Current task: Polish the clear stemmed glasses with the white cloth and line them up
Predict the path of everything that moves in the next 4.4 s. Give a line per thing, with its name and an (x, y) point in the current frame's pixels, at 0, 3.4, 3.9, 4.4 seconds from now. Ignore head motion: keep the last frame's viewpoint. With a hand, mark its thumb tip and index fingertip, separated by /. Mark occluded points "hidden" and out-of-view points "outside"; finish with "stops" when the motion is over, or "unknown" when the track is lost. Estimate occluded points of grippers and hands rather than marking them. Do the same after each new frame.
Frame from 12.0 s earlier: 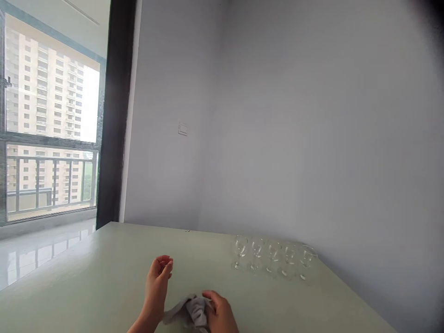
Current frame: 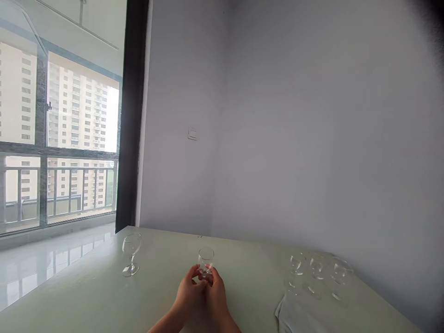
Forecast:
clear stemmed glass: (205, 264) (119, 266) stops
clear stemmed glass: (296, 269) hidden hidden (177, 283)
clear stemmed glass: (315, 274) (315, 274) (317, 270) (252, 262)
right hand: (201, 279)/(202, 268) (267, 279)/(271, 269) (307, 271)/(308, 272) (240, 265)/(241, 265)

